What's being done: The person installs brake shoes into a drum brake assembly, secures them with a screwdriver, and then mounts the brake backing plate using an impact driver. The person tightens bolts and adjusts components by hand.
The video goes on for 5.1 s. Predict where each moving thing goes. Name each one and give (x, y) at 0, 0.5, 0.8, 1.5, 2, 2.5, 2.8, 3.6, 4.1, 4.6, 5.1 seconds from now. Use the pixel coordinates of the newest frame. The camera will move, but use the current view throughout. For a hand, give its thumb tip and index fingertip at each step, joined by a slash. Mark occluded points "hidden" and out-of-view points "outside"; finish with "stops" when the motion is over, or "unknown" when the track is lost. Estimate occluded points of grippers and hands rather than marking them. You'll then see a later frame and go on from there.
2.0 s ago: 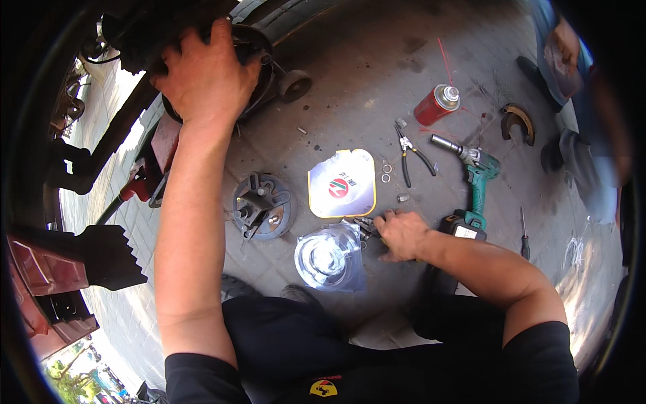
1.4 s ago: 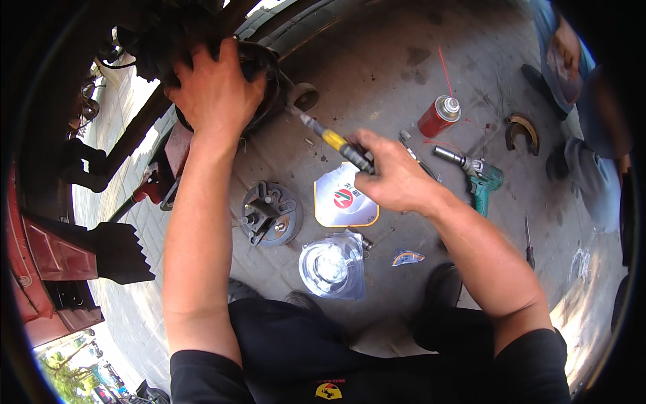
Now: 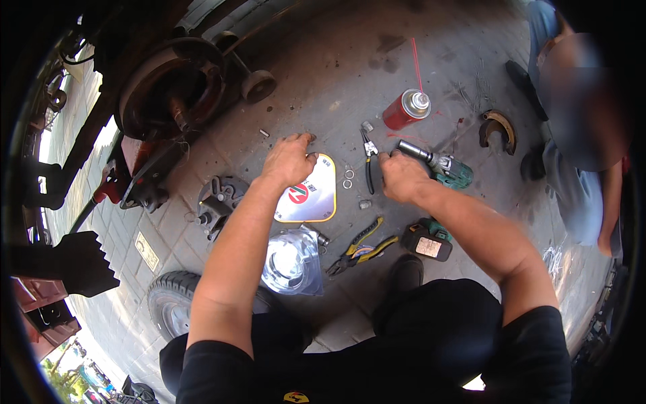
black-handled needle-nose pliers: (370, 151) (376, 165) (378, 160) (344, 174) (343, 177) (343, 175) (329, 166) (252, 93) (256, 94) (253, 98) (260, 86)
left hand: (315, 155)/(309, 137) (322, 169)/(318, 154) (322, 165)/(322, 153) (305, 141)/(297, 142) (306, 143)/(303, 141) (303, 142)/(301, 140) (288, 135)/(287, 132) (224, 69)/(211, 68) (221, 68)/(201, 70) (219, 69)/(209, 71) (231, 82)/(234, 80)
right hand: (385, 183)/(386, 164) (377, 181)/(381, 177) (376, 178)/(384, 179) (349, 200)/(349, 191) (347, 205)/(346, 190) (346, 197)/(344, 188) (334, 183)/(333, 180) (246, 114)/(254, 118) (255, 115)/(261, 116) (247, 114)/(247, 120) (276, 112)/(287, 111)

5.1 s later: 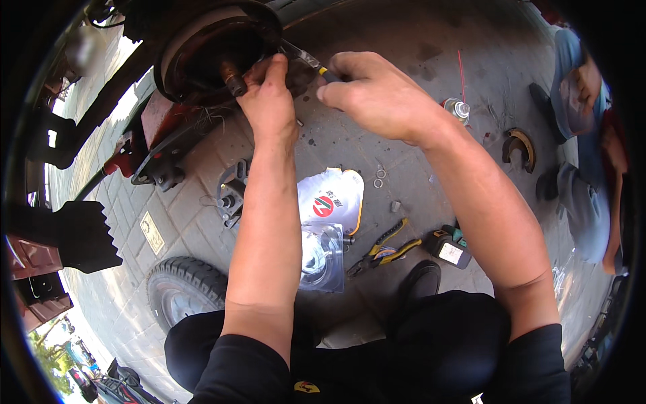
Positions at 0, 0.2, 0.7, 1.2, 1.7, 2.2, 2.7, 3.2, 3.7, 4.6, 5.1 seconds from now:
black-handled needle-nose pliers: (318, 68) (389, 114) (393, 138) (386, 143) (373, 135) (370, 127) (356, 113) (315, 60) (303, 55) (347, 119) (387, 236)
left hand: (280, 61)/(283, 60) (329, 142)/(321, 138) (331, 175)/(323, 161) (334, 126)/(328, 123) (314, 85)/(311, 83) (319, 85)/(313, 83) (305, 76)/(300, 71) (264, 48)/(269, 43) (255, 39)/(273, 35) (316, 95)/(322, 102) (232, 196)/(215, 180)
right hand: (336, 95)/(340, 98) (385, 128)/(382, 135) (395, 155)/(390, 158) (390, 169)/(380, 163) (381, 169)/(363, 157) (377, 154)/(362, 146) (366, 131)/(349, 130) (317, 80)/(320, 90) (304, 77)/(309, 85) (357, 141)/(353, 141) (393, 218)/(392, 199)

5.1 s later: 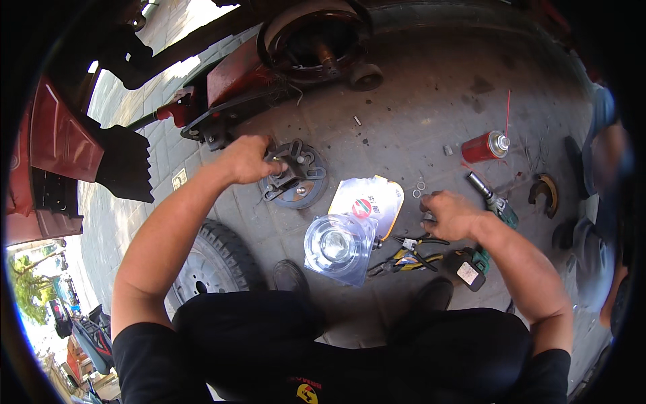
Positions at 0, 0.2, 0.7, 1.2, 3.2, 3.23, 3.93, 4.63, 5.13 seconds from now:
green cordless impact wrench: (500, 214) (500, 214) (495, 228) (495, 229) (483, 226) (486, 223) (443, 162) (445, 167) (456, 205)
dark metal hub puller: (288, 172) (288, 171) (285, 169) (325, 170) (382, 162) stops
round studded brake drum: (297, 178) (297, 178) (295, 176) (331, 183) (382, 164) stops
left hand: (284, 169)/(269, 151) (279, 188)/(269, 159) (287, 178)/(272, 161) (317, 177)/(308, 157) (445, 200)/(438, 164) (438, 192)/(430, 167) (409, 168)/(416, 155) (412, 163)/(423, 147) (421, 195)/(435, 183)
right hand: (424, 226)/(426, 211) (406, 197)/(410, 183) (490, 244)/(494, 250) (475, 254)/(481, 240) (463, 233)/(465, 234) (464, 230)/(466, 231) (460, 182)/(465, 170) (451, 195)/(457, 182) (465, 236)/(467, 214)

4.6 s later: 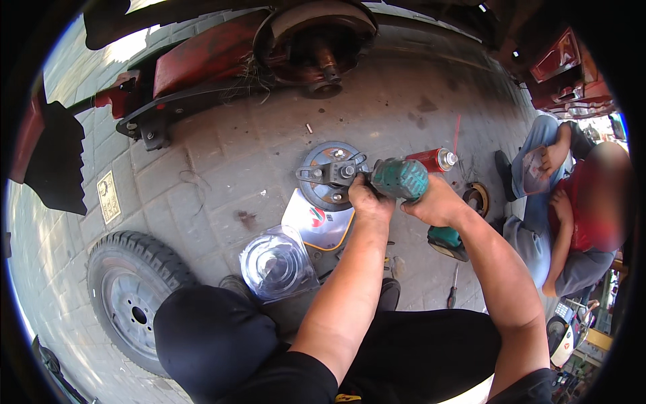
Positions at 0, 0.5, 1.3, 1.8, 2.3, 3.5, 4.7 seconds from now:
green cordless impact wrench: (403, 180) (416, 214) (351, 170) (393, 228) (421, 247) stops
dark metal hub puller: (336, 172) (336, 172) (336, 172) (336, 172) (344, 172) (376, 259) (429, 258)
round studded brake drum: (332, 176) (332, 176) (332, 176) (332, 176) (332, 176) (313, 175) (445, 167)
left hand: (359, 173)/(371, 158) (370, 204)/(383, 192) (316, 163)/(338, 170) (346, 204)/(362, 209) (332, 185)/(323, 152) (301, 166)/(285, 156) (465, 221)/(445, 199)
right hand: (405, 205)/(408, 193) (421, 240)/(420, 221) (370, 194)/(373, 185) (396, 251)/(393, 235) (413, 261)/(414, 260) (377, 225)/(378, 213) (475, 179)/(422, 152)

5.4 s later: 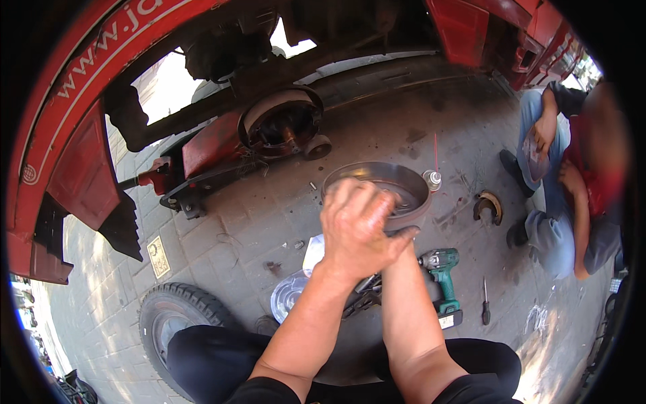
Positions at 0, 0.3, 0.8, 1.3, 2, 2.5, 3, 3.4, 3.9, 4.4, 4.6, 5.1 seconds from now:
round studded brake drum: (382, 194) (332, 205) (297, 169) (286, 144) (280, 129) (279, 131) (279, 133) (280, 131) (273, 129) (277, 128) stops
small metal shaft key: (313, 186) (313, 186) (313, 186) (313, 186) (313, 186) (313, 186) (312, 185) (312, 184) (289, 161) (283, 155) stops
left hand: (400, 228)/(384, 209) (315, 202)/(297, 207) (272, 144)/(252, 131) (268, 147)/(241, 127) (260, 125)/(226, 116) (252, 126)/(246, 138) (253, 140)/(261, 156) (254, 133)/(253, 143) (247, 137)/(243, 142) (248, 141)/(245, 140) (253, 143)/(244, 132) (257, 143)/(243, 119)
right hand: (418, 184)/(387, 168) (380, 189)/(351, 173) (342, 166)/(309, 160) (330, 146)/(295, 144) (329, 127)/(293, 128) (336, 181)/(333, 184) (311, 196)/(312, 191) (310, 186)/(315, 186) (293, 165)/(295, 164) (285, 157)/(288, 155) (288, 157)/(292, 155) (289, 156)/(294, 154)

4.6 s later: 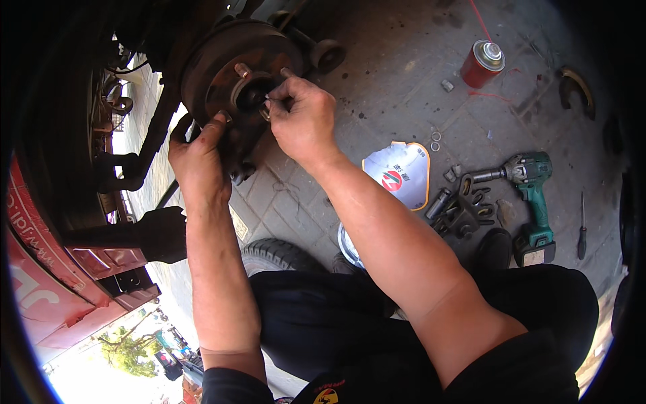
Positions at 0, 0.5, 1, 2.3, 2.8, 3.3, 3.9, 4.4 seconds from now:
small metal shaft key: (268, 97) (265, 99) (265, 101) (262, 109) (263, 106) (266, 100) stops
left hand: (218, 116)/(208, 108) (220, 114)/(197, 99) (216, 110)/(195, 96) (213, 121)/(197, 107) (213, 116)/(201, 103) (213, 101)/(205, 94) (216, 96)/(205, 92) (219, 110)/(208, 107)
right hand: (271, 99)/(273, 96) (269, 100)/(270, 96) (269, 103)/(272, 99) (265, 111)/(270, 109) (268, 113)/(271, 110) (271, 104)/(275, 102) (274, 102)/(274, 104) (268, 99)/(270, 101)

